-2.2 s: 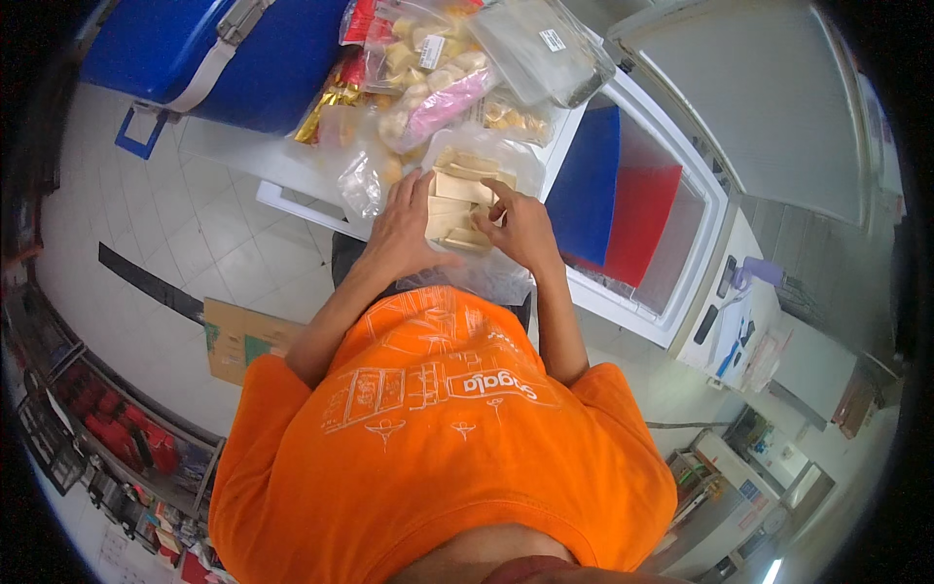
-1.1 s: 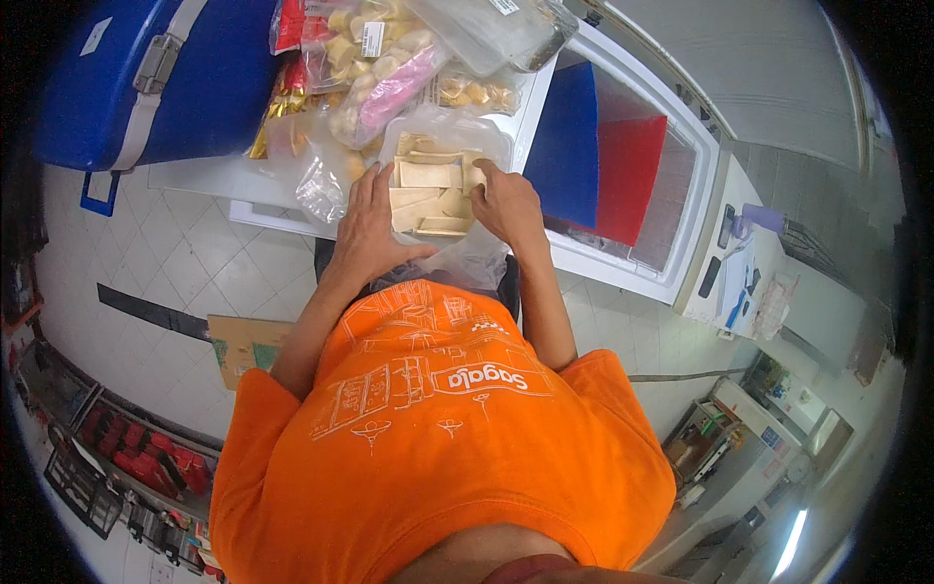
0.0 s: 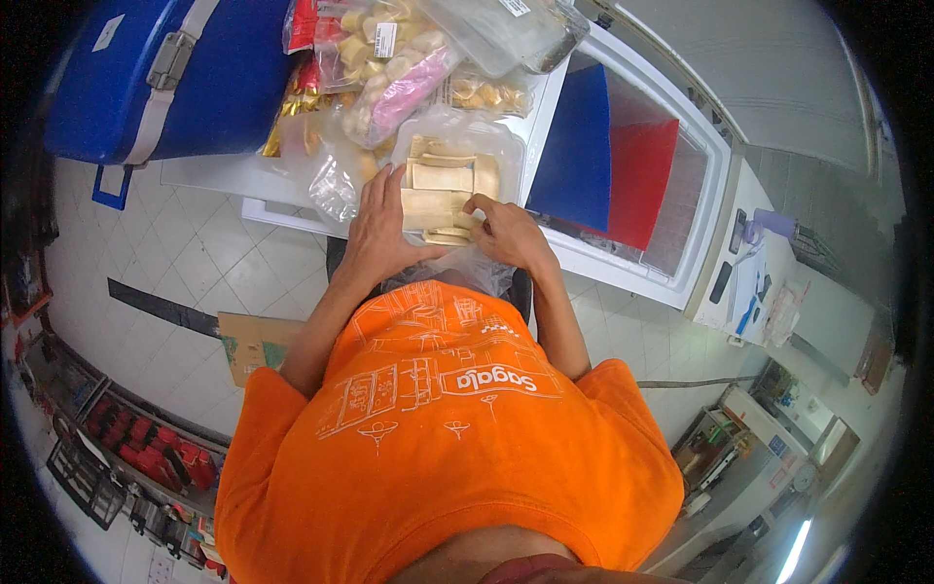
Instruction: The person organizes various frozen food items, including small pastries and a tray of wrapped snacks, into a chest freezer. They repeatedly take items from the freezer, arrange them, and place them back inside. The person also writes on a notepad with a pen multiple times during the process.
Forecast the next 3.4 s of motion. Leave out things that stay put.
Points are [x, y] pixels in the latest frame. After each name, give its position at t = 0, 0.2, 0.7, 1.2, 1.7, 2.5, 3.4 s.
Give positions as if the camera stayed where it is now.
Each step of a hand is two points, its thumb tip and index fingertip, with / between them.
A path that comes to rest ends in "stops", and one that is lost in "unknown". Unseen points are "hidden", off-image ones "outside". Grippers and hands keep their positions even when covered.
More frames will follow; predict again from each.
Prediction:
right hand: [476, 231]/[473, 210] [470, 232]/[466, 203] [464, 225]/[456, 200] [462, 249]/[453, 232] [453, 246]/[447, 223] [482, 159]/[501, 112] [462, 185]/[472, 138]

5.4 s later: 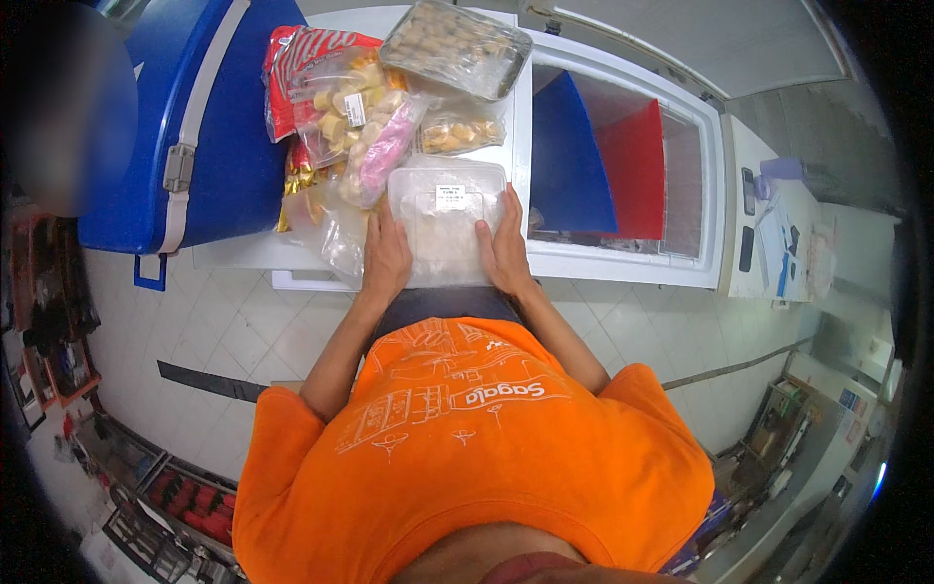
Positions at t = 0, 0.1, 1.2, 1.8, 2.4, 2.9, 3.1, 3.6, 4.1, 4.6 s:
clear plastic container of pastry slices: [448, 229] [448, 227] [453, 282] [498, 246] [547, 255] [678, 252] [690, 226] [655, 156] [671, 157] [671, 157]
translucent lid with white label: [448, 222] [449, 219] [454, 276] [499, 240] [546, 250] [682, 249] [692, 223] [657, 154] [673, 156] [673, 156]
left hand: [400, 225]/[385, 193] [401, 220]/[385, 190] [417, 235]/[424, 214] [451, 194]/[441, 180] [487, 165]/[494, 186] [648, 174]/[636, 199] [635, 207]/[619, 221] [589, 293]/[583, 303] [535, 364]/[520, 365] [562, 350]/[548, 347]
right hand: [478, 228]/[506, 192] [482, 221]/[507, 188] [540, 255]/[530, 241] [553, 247]/[527, 251] [576, 269]/[572, 262] [679, 284]/[665, 278] [695, 244]/[680, 244] [657, 165]/[647, 169] [671, 333]/[665, 333] [687, 356]/[681, 351]

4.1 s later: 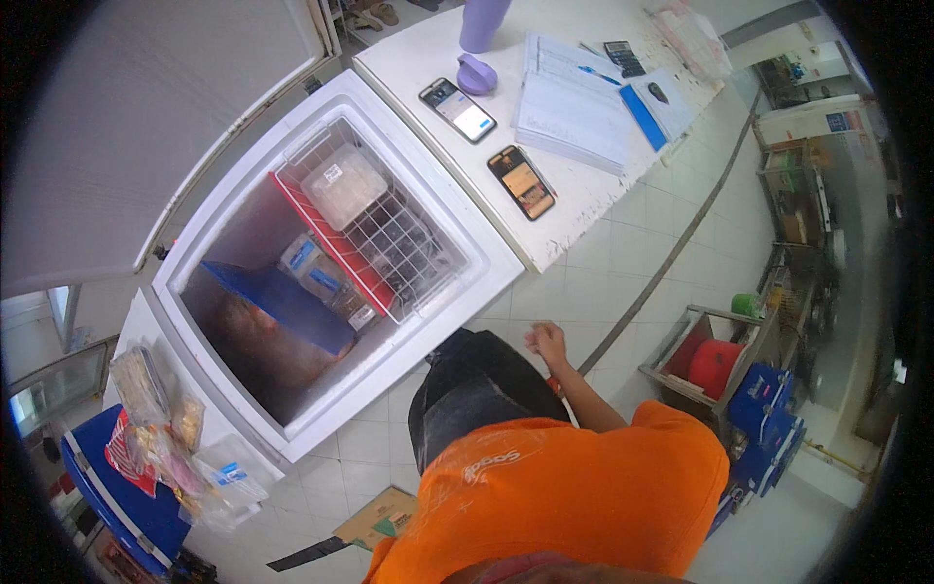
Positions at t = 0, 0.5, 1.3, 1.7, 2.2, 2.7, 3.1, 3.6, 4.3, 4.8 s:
clear pen with green end: hidden hidden hidden hidden [562, 109] [558, 106] hidden hidden [605, 141] [605, 151]
left hand: [407, 469]/[404, 471] [418, 446]/[411, 445] [612, 248]/[581, 234] [605, 185]/[585, 163] [568, 174]/[548, 152] [568, 174]/[547, 149] [564, 174]/[539, 154] [569, 151]/[536, 133] [559, 149]/[522, 137] [560, 150]/[522, 137]
right hand: [535, 330]/[530, 333] [578, 334]/[569, 332] [621, 48]/[616, 37] [693, 81]/[695, 77] [669, 108]/[673, 104] [588, 102]/[589, 100] [595, 100]/[594, 98] [607, 91]/[605, 85] [576, 147]/[588, 140] [576, 153]/[589, 145]

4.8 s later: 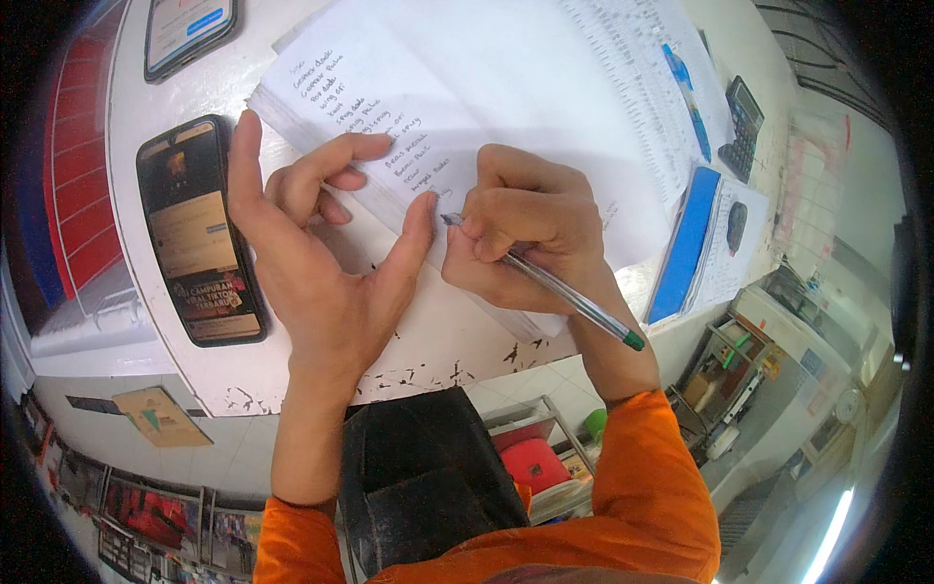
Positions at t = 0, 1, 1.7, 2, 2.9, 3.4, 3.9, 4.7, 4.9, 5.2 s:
clear pen with green end: [543, 279] [548, 276] [552, 271] [554, 273] [562, 274] [561, 274] [566, 271] [576, 265] [576, 265] [587, 258]
right hand: [458, 237]/[504, 251] [458, 234]/[502, 245] [466, 227]/[508, 240] [466, 226]/[508, 244] [472, 218]/[510, 238] [478, 214]/[514, 234] [481, 210]/[519, 234] [489, 201]/[532, 231] [489, 198]/[532, 230] [504, 193]/[557, 227]

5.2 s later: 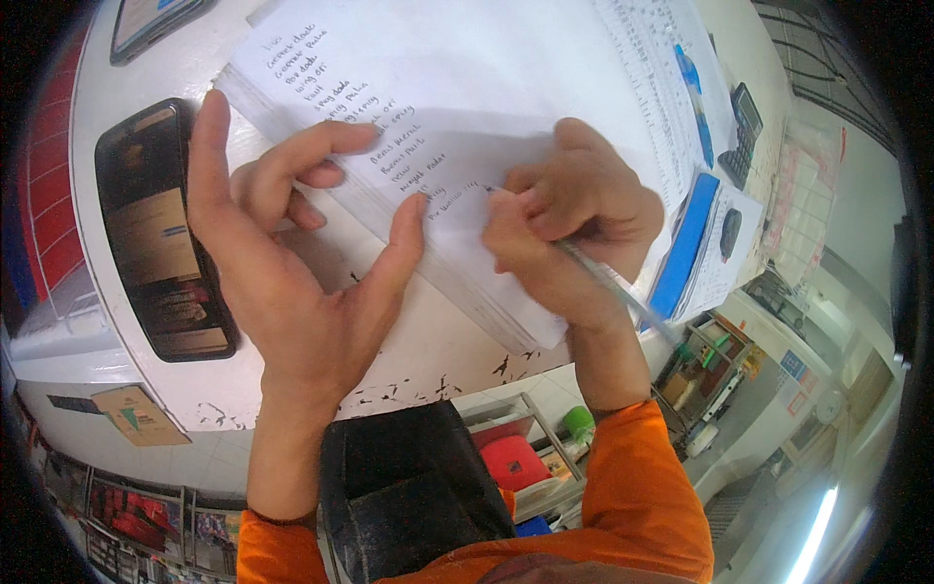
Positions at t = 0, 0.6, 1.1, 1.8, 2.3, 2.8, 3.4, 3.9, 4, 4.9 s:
clear pen with green end: [588, 269] [633, 80] hidden hidden hidden hidden hidden hidden hidden hidden
left hand: [402, 205]/[234, 87] [409, 203]/[311, 97] [211, 411]/[184, 386] [209, 445]/[216, 443] unknown
right hand: [502, 195]/[560, 236] [665, 103]/[674, 124] [307, 412]/[334, 371] [31, 402]/[38, 389] unknown

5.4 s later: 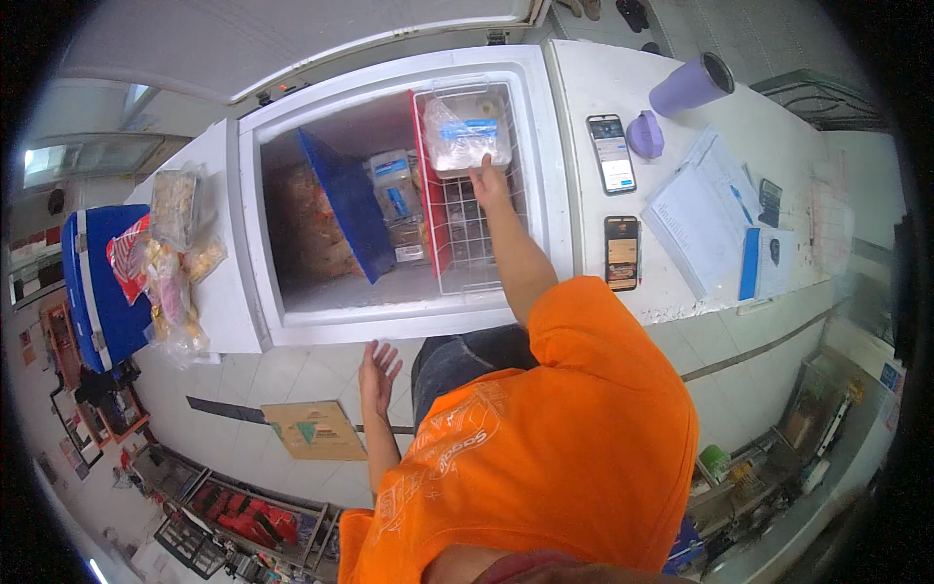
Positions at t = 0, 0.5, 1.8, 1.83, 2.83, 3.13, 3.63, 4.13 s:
blue pen: [740, 203] [740, 203] [717, 251] [716, 252] [705, 257] [704, 257] [725, 198] [759, 177]
left hand: [366, 343]/[376, 340] [405, 360]/[415, 357] [668, 238]/[666, 223] [667, 238]/[665, 222] [669, 248]/[659, 217] [667, 249]/[658, 217] [663, 247]/[653, 219] [653, 249]/[648, 222]
right hand: [488, 155]/[488, 155] [466, 282]/[457, 279] [694, 258]/[702, 252] [690, 260]/[698, 254] [683, 271]/[691, 264] [683, 271]/[692, 264] [726, 207]/[734, 217] [758, 191]/[762, 193]

